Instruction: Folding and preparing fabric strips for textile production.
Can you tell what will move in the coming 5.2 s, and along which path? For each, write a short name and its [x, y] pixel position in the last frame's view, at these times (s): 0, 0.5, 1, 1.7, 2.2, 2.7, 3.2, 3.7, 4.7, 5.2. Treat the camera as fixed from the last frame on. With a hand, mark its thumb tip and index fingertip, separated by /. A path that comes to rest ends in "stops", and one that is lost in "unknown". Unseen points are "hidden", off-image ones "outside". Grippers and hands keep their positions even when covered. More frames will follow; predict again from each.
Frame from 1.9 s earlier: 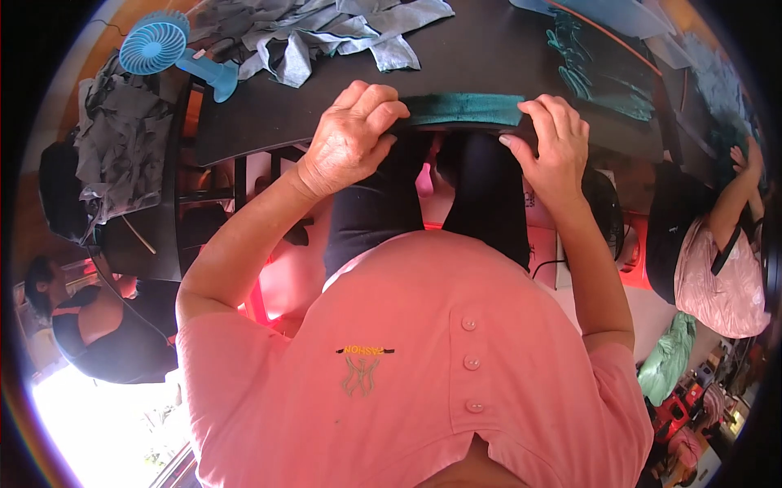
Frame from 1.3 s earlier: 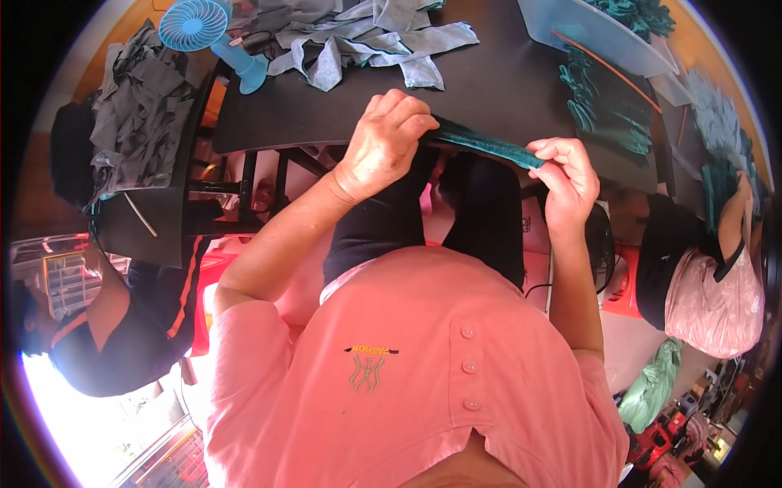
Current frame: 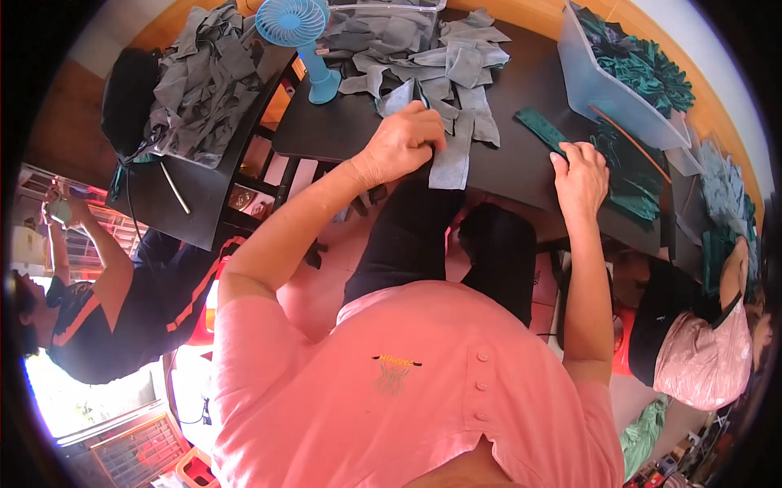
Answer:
grey-backed teal fabric strip: [455, 144] [438, 175] [477, 180] [494, 196] [495, 209] [495, 215] [494, 221] [497, 227] [506, 233] [501, 233]
left hand: [426, 147]/[438, 144] [454, 150]/[445, 146] [481, 158]/[480, 160] [498, 209]/[489, 205] [496, 218]/[485, 217] [496, 223]/[488, 222] [489, 211]/[488, 216] [495, 228]/[491, 227] [499, 239]/[498, 235] [492, 237]/[498, 232]
right hand: [556, 156]/[564, 146] [503, 223]/[504, 219] [483, 178]/[481, 182] [507, 191]/[501, 197] [507, 202]/[499, 208] [510, 209]/[501, 217] [513, 214]/[505, 223] [515, 222]/[506, 227] [519, 236]/[513, 239] [513, 245]/[505, 248]

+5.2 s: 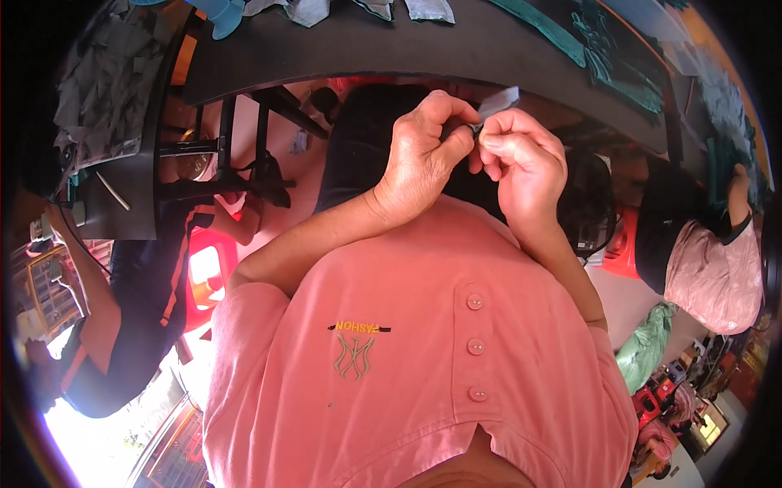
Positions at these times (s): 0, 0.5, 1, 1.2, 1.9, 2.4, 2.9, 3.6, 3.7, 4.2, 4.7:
grey-backed teal fabric strip: [478, 126] [479, 134] [483, 144] [479, 145] [496, 153] [483, 145] [472, 140] [478, 149] [476, 151] [473, 150] [468, 149]
left hand: [467, 131]/[474, 124] [467, 140]/[470, 133] [473, 144]/[477, 145] [472, 145]/[475, 143] [489, 155]/[488, 157] [476, 146]/[478, 143] [459, 141]/[467, 136] [464, 147]/[486, 141] [461, 157]/[485, 150] [456, 153]/[490, 143] [457, 150]/[479, 138]
right hand: [496, 138]/[486, 143] [479, 146]/[477, 153] [484, 155]/[485, 159] [477, 157]/[482, 160] [506, 158]/[503, 162] [495, 150]/[489, 155] [489, 148]/[485, 152] [482, 167]/[488, 165] [479, 173]/[485, 171] [471, 176]/[479, 176] [470, 169]/[488, 151]

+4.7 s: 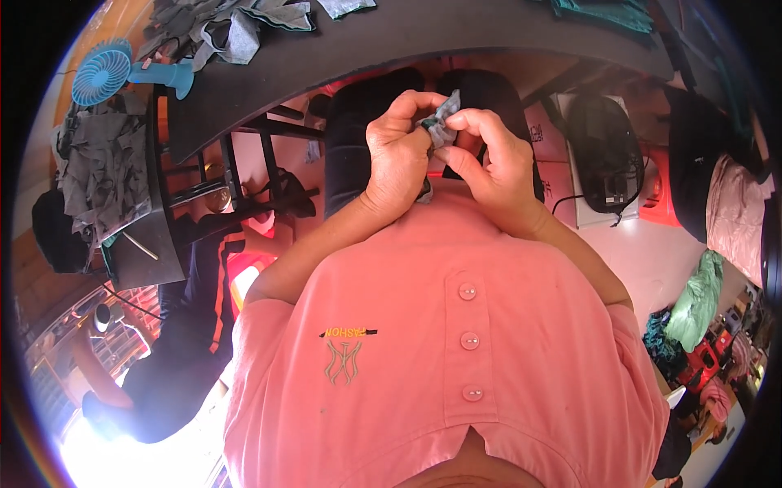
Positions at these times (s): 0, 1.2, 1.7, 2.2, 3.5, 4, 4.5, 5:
grey-backed teal fabric strip: [439, 127] [460, 154] [443, 138] [450, 145] [423, 115] [425, 111] [428, 108] [434, 121]
left hand: [430, 131]/[448, 112] [437, 153]/[468, 138] [432, 142]/[456, 125] [438, 148]/[464, 131] [414, 119]/[429, 99] [416, 117]/[428, 93] [422, 119]/[427, 98] [428, 130]/[432, 114]
right hand: [447, 148]/[458, 124] [478, 160]/[479, 156] [484, 135]/[479, 130] [478, 135]/[481, 131] [441, 132]/[430, 102] [446, 117]/[433, 86] [446, 110]/[437, 91] [448, 132]/[441, 105]

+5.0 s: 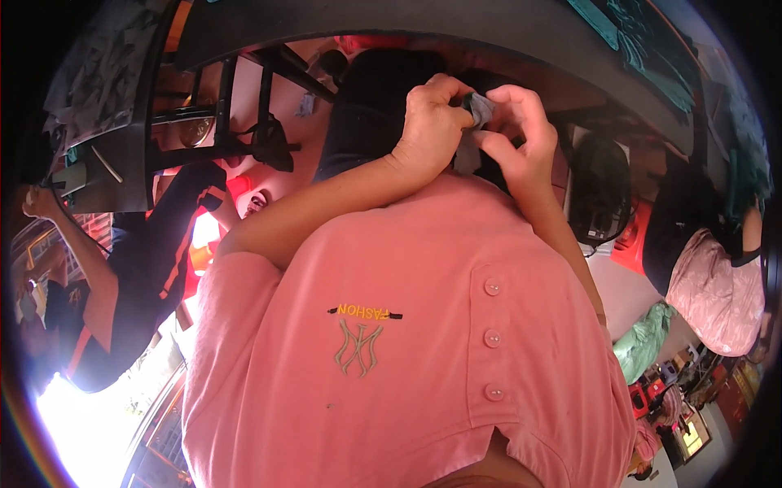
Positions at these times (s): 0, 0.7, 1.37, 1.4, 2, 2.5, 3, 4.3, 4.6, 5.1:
grey-backed teal fabric strip: [477, 113] [489, 123] [507, 153] [508, 152] [497, 165] [519, 113] [501, 97] [464, 97] [463, 103] [458, 125]
left hand: [466, 119]/[474, 105] [486, 128]/[486, 129] [507, 165]/[509, 176] [508, 167]/[510, 180] [483, 116]/[510, 195] [487, 79]/[518, 186] [464, 75]/[499, 178] [448, 78]/[476, 144] [462, 95]/[472, 160] [454, 83]/[474, 118]
right hand: [487, 129]/[493, 102] [504, 125]/[506, 110] [472, 93]/[474, 95] [462, 92]/[463, 94] [455, 111]/[456, 111] [550, 127]/[543, 101] [592, 168]/[578, 147] [505, 122]/[518, 116] [508, 120]/[519, 118] [504, 180]/[507, 178]

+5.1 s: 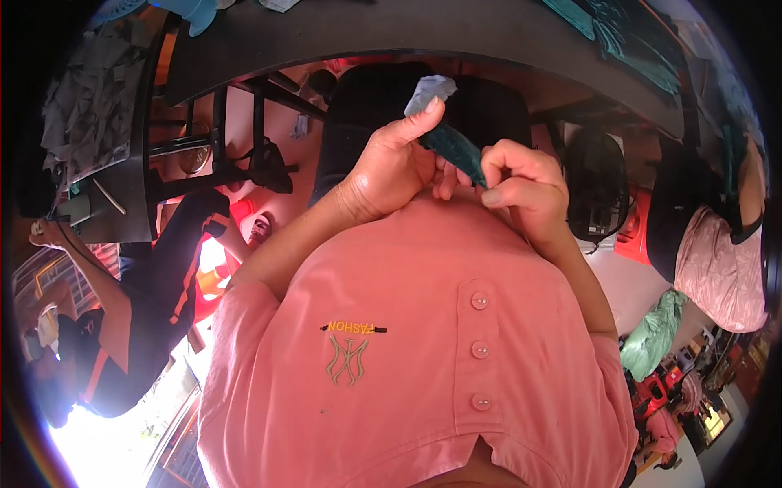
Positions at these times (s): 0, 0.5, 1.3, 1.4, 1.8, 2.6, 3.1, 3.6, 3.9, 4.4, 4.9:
grey-backed teal fabric strip: [444, 138] [458, 145] [527, 148] [521, 152] [491, 168] [470, 128] [469, 128] [457, 147] [458, 128] [470, 147] [464, 169]
left hand: [435, 97]/[459, 128] [456, 130]/[459, 168] [414, 126]/[432, 133] [445, 136]/[457, 137] [482, 158]/[480, 156] [468, 121]/[475, 119] [463, 109]/[472, 101] [448, 136]/[453, 128] [456, 111]/[470, 99] [468, 136]/[483, 122] [462, 155]/[471, 149]
right hand: [493, 188]/[496, 185] [488, 147]/[493, 172] [545, 163]/[547, 173] [531, 174]/[538, 179] [498, 175]/[510, 178] [468, 178]/[489, 181] [460, 182]/[481, 183] [463, 190]/[487, 194] [444, 204]/[464, 200] [455, 229]/[478, 228] [483, 181]/[494, 175]

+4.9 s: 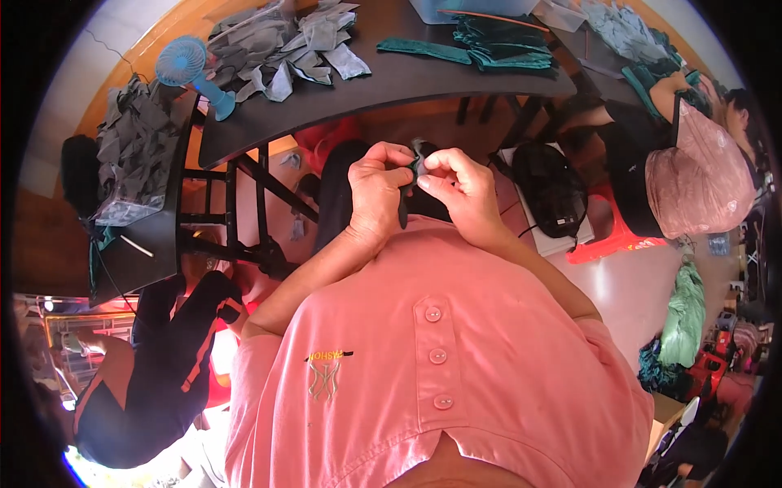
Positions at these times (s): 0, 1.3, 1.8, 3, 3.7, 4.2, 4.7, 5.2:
grey-backed teal fabric strip: [412, 177] [427, 178] [428, 150] [421, 175] [417, 177] [409, 175] [423, 180] [422, 182]
left hand: [409, 171]/[412, 162] [424, 180]/[434, 174] [426, 158]/[429, 145] [419, 180]/[431, 168] [413, 177]/[428, 169] [404, 179]/[411, 166] [421, 179]/[432, 166] [428, 180]/[436, 168]
right hand: [426, 179]/[432, 171] [436, 181]/[439, 179] [437, 162]/[442, 157] [432, 177]/[438, 175] [428, 191]/[430, 184] [428, 196]/[425, 178] [443, 172]/[439, 171] [439, 170]/[448, 170]

